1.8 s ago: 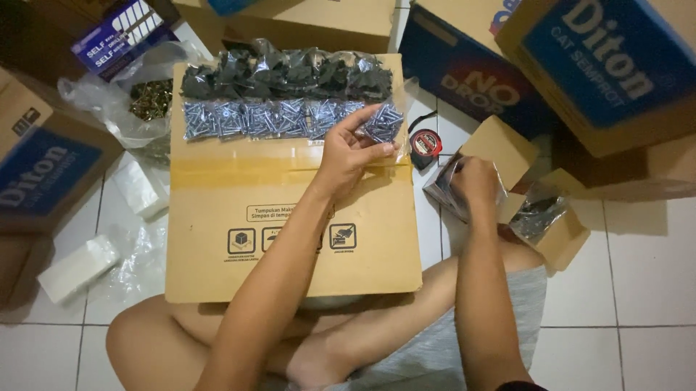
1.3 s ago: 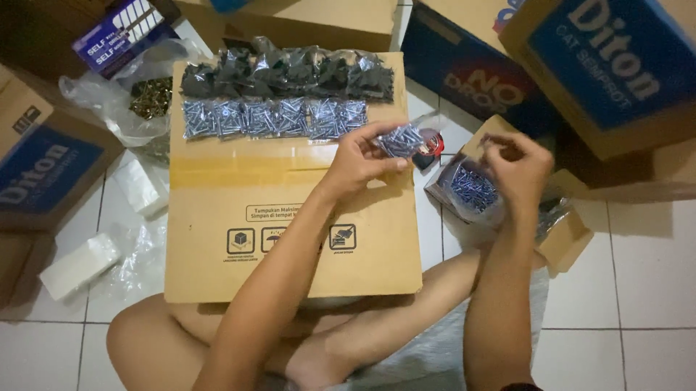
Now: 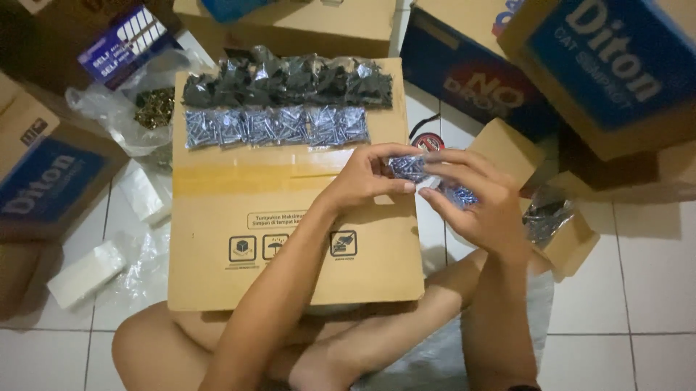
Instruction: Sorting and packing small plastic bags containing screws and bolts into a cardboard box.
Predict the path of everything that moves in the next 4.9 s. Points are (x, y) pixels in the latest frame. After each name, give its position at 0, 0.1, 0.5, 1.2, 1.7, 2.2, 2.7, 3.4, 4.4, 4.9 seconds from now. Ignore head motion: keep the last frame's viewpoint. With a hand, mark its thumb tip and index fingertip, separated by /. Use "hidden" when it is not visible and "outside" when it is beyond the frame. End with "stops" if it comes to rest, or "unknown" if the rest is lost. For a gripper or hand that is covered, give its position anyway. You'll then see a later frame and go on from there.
small clear plastic bag of bluish screws: (410, 167) (407, 157) (391, 139) (390, 140) (390, 143) (411, 169) (403, 165) (388, 139) (348, 112) (423, 173)
left hand: (408, 192)/(414, 152) (409, 185)/(413, 146) (393, 153)/(390, 127) (394, 151)/(392, 126) (395, 150)/(391, 127) (414, 184)/(416, 158) (413, 183)/(417, 154) (395, 156)/(390, 124) (351, 124)/(343, 95) (424, 194)/(435, 160)
right hand: (422, 190)/(424, 175) (444, 176)/(453, 163) (459, 202)/(471, 198) (469, 183)/(470, 184) (482, 178)/(482, 173) (449, 175)/(451, 166) (433, 188)/(425, 178) (483, 179)/(481, 177) (463, 189)/(469, 180) (504, 173)/(504, 162)

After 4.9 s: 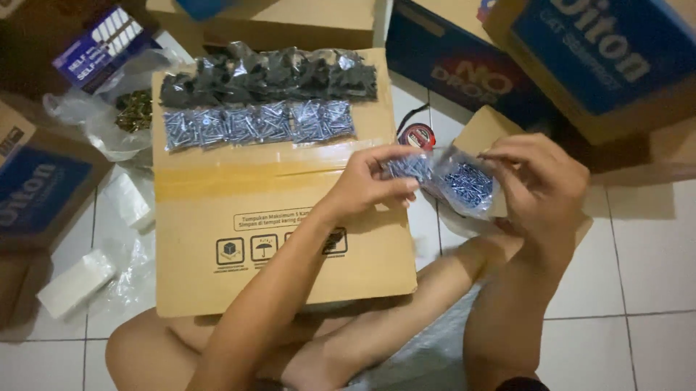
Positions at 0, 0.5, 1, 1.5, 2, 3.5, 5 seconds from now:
small clear plastic bag of bluish screws: (410, 168) (421, 182) (421, 187) (414, 175) (358, 120) (356, 120) (412, 172)
left hand: (412, 190)/(422, 155) (421, 202)/(434, 170) (419, 208)/(429, 170) (414, 196)/(419, 154) (343, 126)/(350, 103) (345, 125)/(346, 104) (405, 178)/(415, 150)
right hand: (490, 165)/(489, 154) (501, 179)/(505, 167) (447, 184)/(446, 183) (439, 181)/(437, 191) (470, 182)/(472, 181) (452, 183)/(463, 180) (440, 172)/(431, 182)

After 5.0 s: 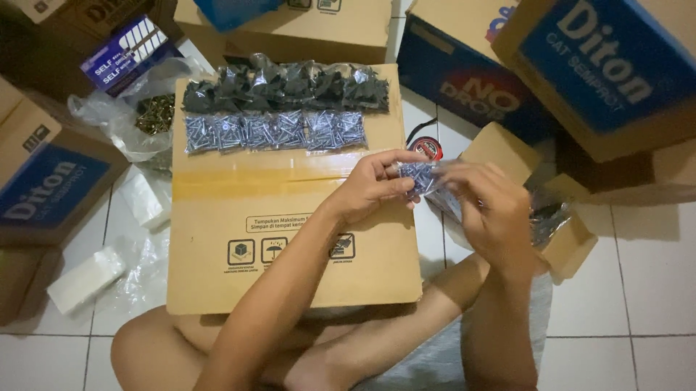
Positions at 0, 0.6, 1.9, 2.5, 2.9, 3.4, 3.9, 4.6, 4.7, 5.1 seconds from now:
small clear plastic bag of bluish screws: (420, 177) (377, 132) (369, 128) (415, 169) (424, 192) (428, 187) (423, 181) (356, 120) stops
left hand: (413, 183)/(424, 156) (372, 143)/(372, 118) (360, 138)/(356, 118) (406, 182)/(418, 158) (418, 206)/(429, 177) (417, 200)/(429, 164) (418, 193)/(427, 164) (346, 130)/(345, 114) stops
right hand: (448, 177)/(439, 186) (476, 182)/(477, 180) (464, 192)/(465, 186) (499, 159)/(514, 144) (457, 192)/(458, 182) (445, 184)/(443, 191) (447, 182)/(450, 188) (464, 202)/(473, 196) (466, 201)/(470, 198) (462, 202)/(464, 200)

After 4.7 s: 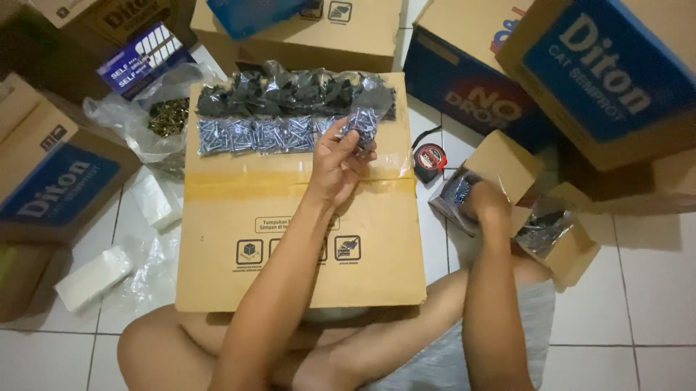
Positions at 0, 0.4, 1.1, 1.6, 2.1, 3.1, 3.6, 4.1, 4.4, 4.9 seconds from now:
small clear plastic bag of bluish screws: (364, 125) (366, 128) (383, 142) (432, 189) (430, 191) (388, 144) (330, 111) (330, 115) (341, 117) (412, 172)
left hand: (354, 135)/(353, 118) (356, 135)/(356, 120) (379, 144)/(378, 129) (422, 193)/(429, 173) (429, 197)/(437, 176) (389, 154)/(389, 128) (327, 124)/(319, 106) (327, 125)/(318, 107) (335, 128)/(328, 109) (408, 182)/(413, 158)
right hand: (470, 207)/(474, 204) (466, 207)/(468, 205) (475, 193)/(472, 187) (462, 187)/(469, 177) (455, 192)/(449, 197) (486, 174)/(488, 171) (463, 202)/(464, 195) (462, 203)/(466, 197) (468, 202)/(468, 193) (483, 171)/(505, 162)

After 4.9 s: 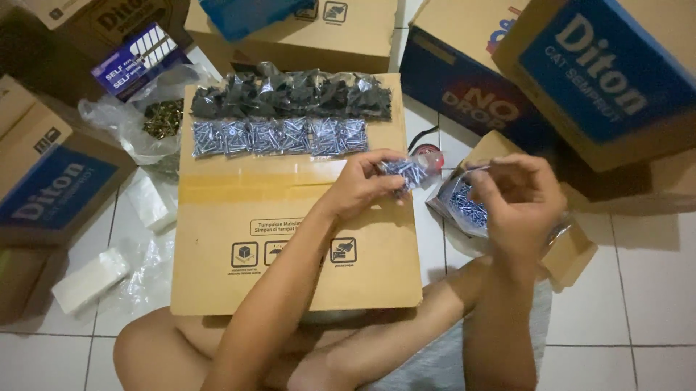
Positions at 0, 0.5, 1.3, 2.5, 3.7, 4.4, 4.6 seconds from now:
small clear plastic bag of bluish screws: (407, 173) (414, 182) (400, 161) (333, 116) (417, 183) (415, 194) (413, 188)
left hand: (402, 182)/(407, 158) (409, 191)/(418, 167) (398, 175)/(401, 145) (333, 124)/(326, 103) (413, 200)/(422, 169) (416, 215)/(427, 177) (412, 204)/(419, 180)
right hand: (476, 171)/(498, 162) (430, 203)/(427, 188) (502, 162)/(492, 162) (457, 198)/(466, 196) (434, 195)/(444, 181) (431, 188)/(428, 195) (433, 180)/(425, 192)

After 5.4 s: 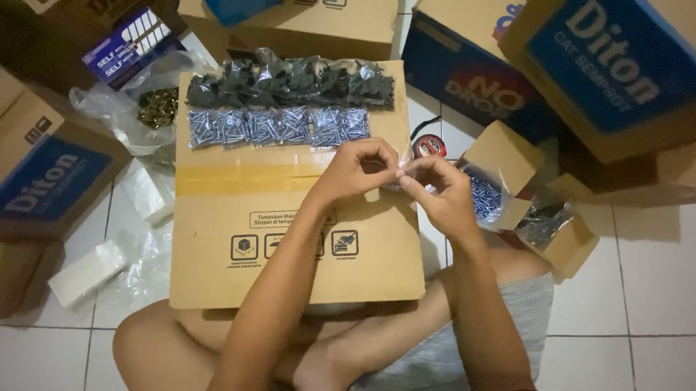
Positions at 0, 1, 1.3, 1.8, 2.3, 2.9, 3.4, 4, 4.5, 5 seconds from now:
small clear plastic bag of bluish screws: (396, 176) (393, 177) (393, 175) (383, 144) (397, 128) (407, 120) (403, 127) (414, 128) (409, 122) (404, 120)
left hand: (400, 179)/(392, 174) (388, 162)/(395, 161) (384, 163)/(395, 161) (375, 270)/(368, 235) (369, 294)/(369, 271) (374, 282)/(377, 260) (355, 293)/(351, 264) outside outside (147, 315)/(137, 329)
right hand: (399, 181)/(404, 170) (385, 190)/(396, 168) (385, 186)/(394, 169) (391, 129)/(398, 139) (408, 108)/(434, 109) (405, 130)/(424, 123) (395, 135)/(417, 126) (405, 135)/(427, 124) (404, 130)/(423, 119) (401, 127)/(422, 121)

